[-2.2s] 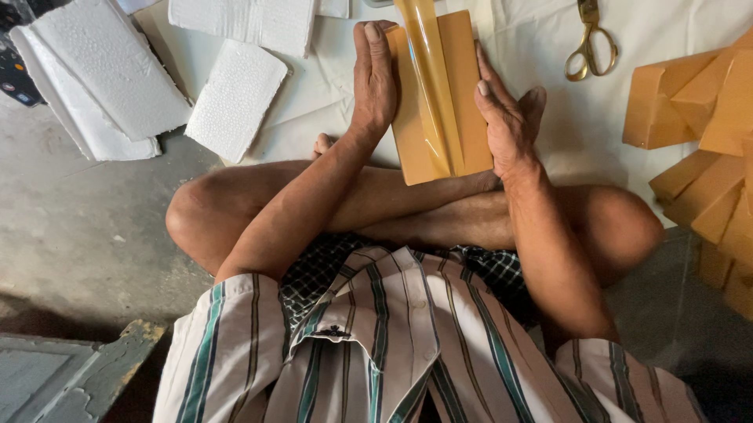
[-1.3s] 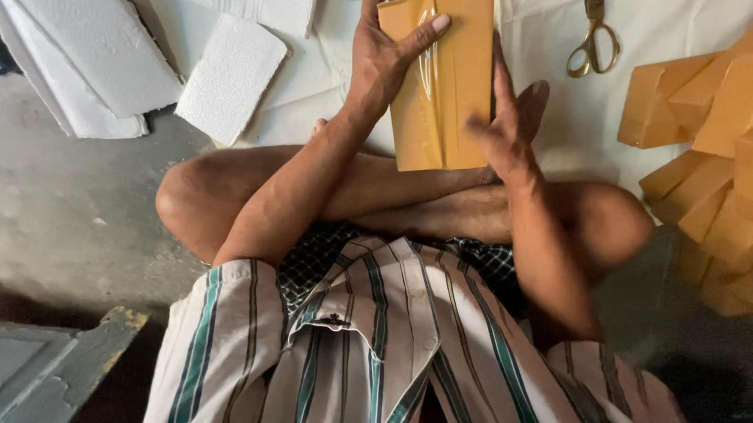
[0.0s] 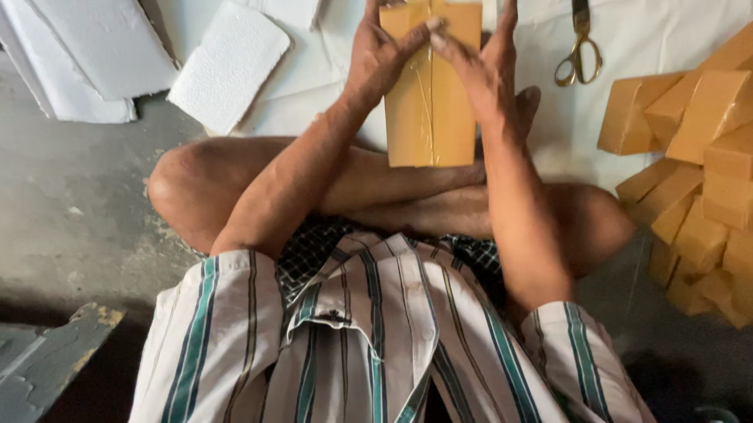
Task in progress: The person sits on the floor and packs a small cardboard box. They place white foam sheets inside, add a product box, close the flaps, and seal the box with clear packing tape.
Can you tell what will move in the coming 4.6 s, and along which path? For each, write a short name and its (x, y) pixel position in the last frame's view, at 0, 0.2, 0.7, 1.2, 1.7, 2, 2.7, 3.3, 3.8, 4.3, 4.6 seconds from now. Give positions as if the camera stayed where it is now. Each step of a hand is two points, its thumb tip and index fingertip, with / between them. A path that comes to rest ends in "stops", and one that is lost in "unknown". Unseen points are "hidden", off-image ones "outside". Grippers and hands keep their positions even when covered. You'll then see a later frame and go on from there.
small brown taped box: (431, 85) (428, 86) (429, 81) (435, 102) (432, 93) (438, 92) (430, 80) (423, 52) (425, 57) stops
strip of tan packing tape: (425, 71) (423, 66) (424, 56) (427, 52) (424, 46) (428, 46) (429, 2) outside outside outside outside
left hand: (435, 23)/(411, 3) (431, 14)/(405, 4) (431, 18)/(405, 11) (438, 15)/(405, 20) (425, 18)/(412, 16) (421, 12)/(406, 15) outside (372, 2)/(382, 14) (373, 6)/(379, 13) (418, 15)/(380, 19) (385, 21)/(380, 18)
right hand: (436, 44)/outside (428, 104)/(527, 17) (420, 158)/(477, 73) (423, 103)/(439, 61) (424, 87)/(465, 4) (432, 73)/outside (417, 70)/(446, 10) (407, 72)/outside (438, 33)/outside (502, 3)/outside (410, 26)/(454, 26)

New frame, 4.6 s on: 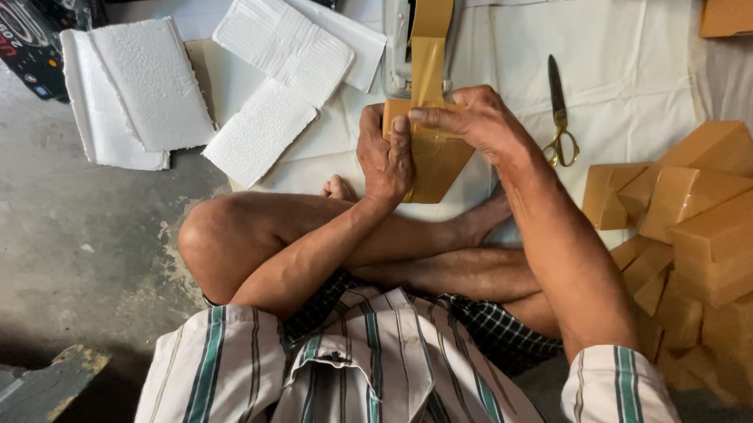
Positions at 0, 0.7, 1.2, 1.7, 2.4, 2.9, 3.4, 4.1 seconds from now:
small brown taped box: (431, 147) (431, 147) (428, 160) (425, 149) (438, 176) (432, 193) (411, 190) (411, 194)
strip of tan packing tape: (428, 85) (428, 80) (431, 92) (427, 77) (436, 105) (431, 132) (412, 153) (411, 164)
left hand: (402, 118)/(395, 114) (392, 112)/(394, 113) (341, 76)/(413, 104) (370, 76)/(413, 90) (421, 158)/(424, 154) (392, 85)/(422, 90) (397, 121)/(389, 131) (391, 120)/(401, 124)
right hand: (418, 122)/(452, 124) (428, 74)/(450, 110) (434, 167)/(449, 124) (427, 177)/(450, 127) (469, 145)/(443, 155) (465, 186)/(456, 155) (439, 218)/(447, 160) (439, 194)/(443, 154)

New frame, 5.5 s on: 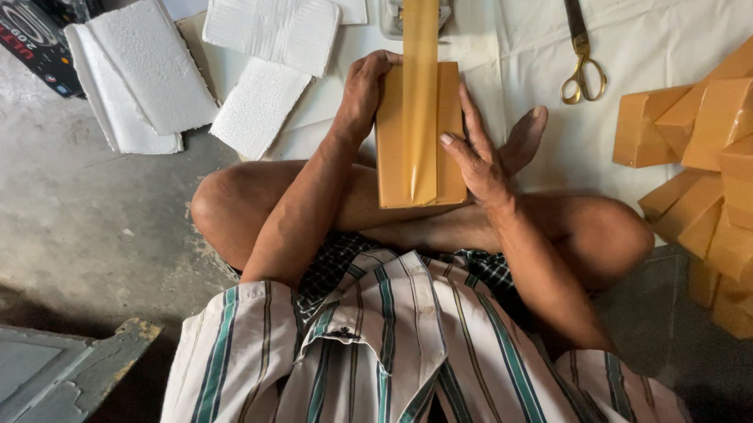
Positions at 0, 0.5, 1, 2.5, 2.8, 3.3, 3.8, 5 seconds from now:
strip of tan packing tape: (420, 102) (417, 105) (414, 109) (414, 115) (419, 120) (419, 122) (422, 127) (419, 69)
left hand: (382, 58)/(405, 68) (371, 46)/(406, 66) (363, 30)/(405, 52) (427, 66)/(413, 68) (418, 59)/(409, 67) (413, 50)/(410, 74) (415, 53)/(410, 73) (420, 60)/(407, 81)
right hand: (445, 140)/(457, 86) (448, 138)/(463, 89) (443, 139)/(461, 88) (401, 195)/(471, 98) (406, 95)/(480, 20) (417, 195)/(466, 116) (443, 67)/(500, 34) (363, 169)/(407, 89)

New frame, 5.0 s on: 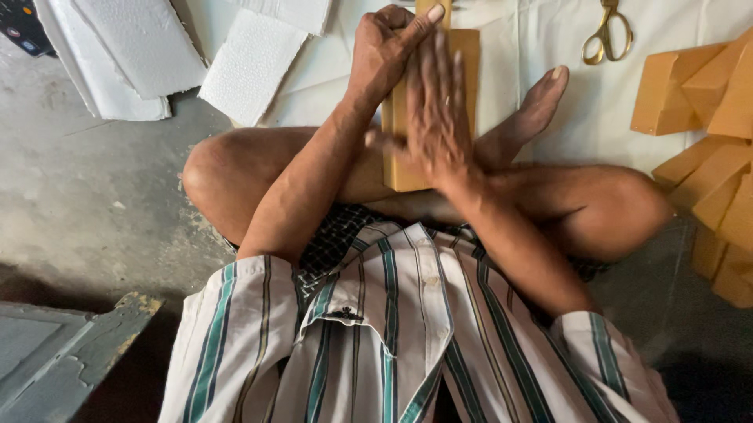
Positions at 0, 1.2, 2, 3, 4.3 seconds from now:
small brown taped box: (429, 112) (433, 114) (433, 110) (439, 132) (452, 168)
strip of tan packing tape: (433, 24) (435, 31) outside (437, 15) (463, 145)
left hand: (435, 13)/(419, 38) (436, 26)/(419, 37) outside/(435, 0) outside/(444, 19) (481, 119)/(468, 124)
right hand: (369, 140)/(419, 48) (438, 186)/(477, 131) (448, 75)/(437, 69) (447, 100)/(438, 84) (462, 175)/(478, 123)

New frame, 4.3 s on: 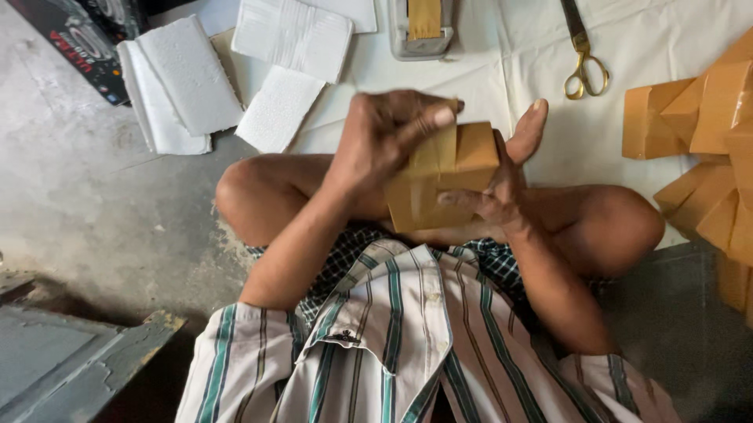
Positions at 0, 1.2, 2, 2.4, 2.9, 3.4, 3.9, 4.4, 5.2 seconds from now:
small brown taped box: (441, 176) (470, 220) (468, 236) (471, 231) (467, 232) (469, 246) (466, 183) (444, 195) (448, 198)
strip of tan packing tape: (435, 143) (461, 200) (459, 225) (468, 218) (462, 215) hidden hidden hidden hidden
left hand: (444, 119)/(440, 128) (481, 193)/(479, 197) (472, 237)/(429, 197) (459, 250)/(471, 224) (460, 283)/(459, 224) (437, 268)/(461, 257) (359, 191)/(349, 148) (372, 158)/(385, 153) (393, 163)/(395, 163)
right hand: (451, 183)/(460, 136) (481, 210)/(506, 195) (436, 267)/(515, 224) (438, 263)/(511, 223) (445, 250)/(497, 215) (518, 304)/(495, 220) (530, 178)/(517, 154) (509, 195)/(494, 183) (466, 135)/(510, 98)

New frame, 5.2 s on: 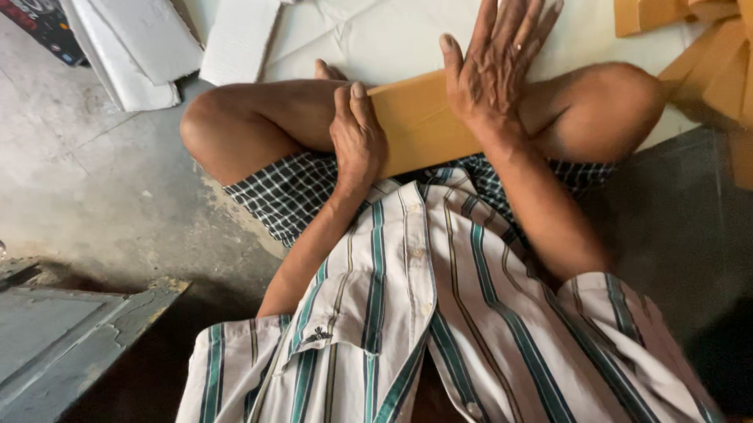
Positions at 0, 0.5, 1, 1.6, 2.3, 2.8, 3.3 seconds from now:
small brown taped box: (426, 122) (421, 119) (435, 114) (429, 117) (435, 103) (428, 114) (443, 124)
left hand: (356, 89)/(362, 90) (350, 84)/(360, 88) (356, 80)/(365, 82) (350, 79)/(367, 86) (382, 100)/(365, 52) (416, 102)/(385, 37) (431, 165)/(380, 68)
right hand: (436, 40)/outside (406, 53)/outside (492, 29)/outside (472, 38)/outside (513, 119)/(508, 116) (437, 105)/(470, 36) (456, 156)/(486, 94)

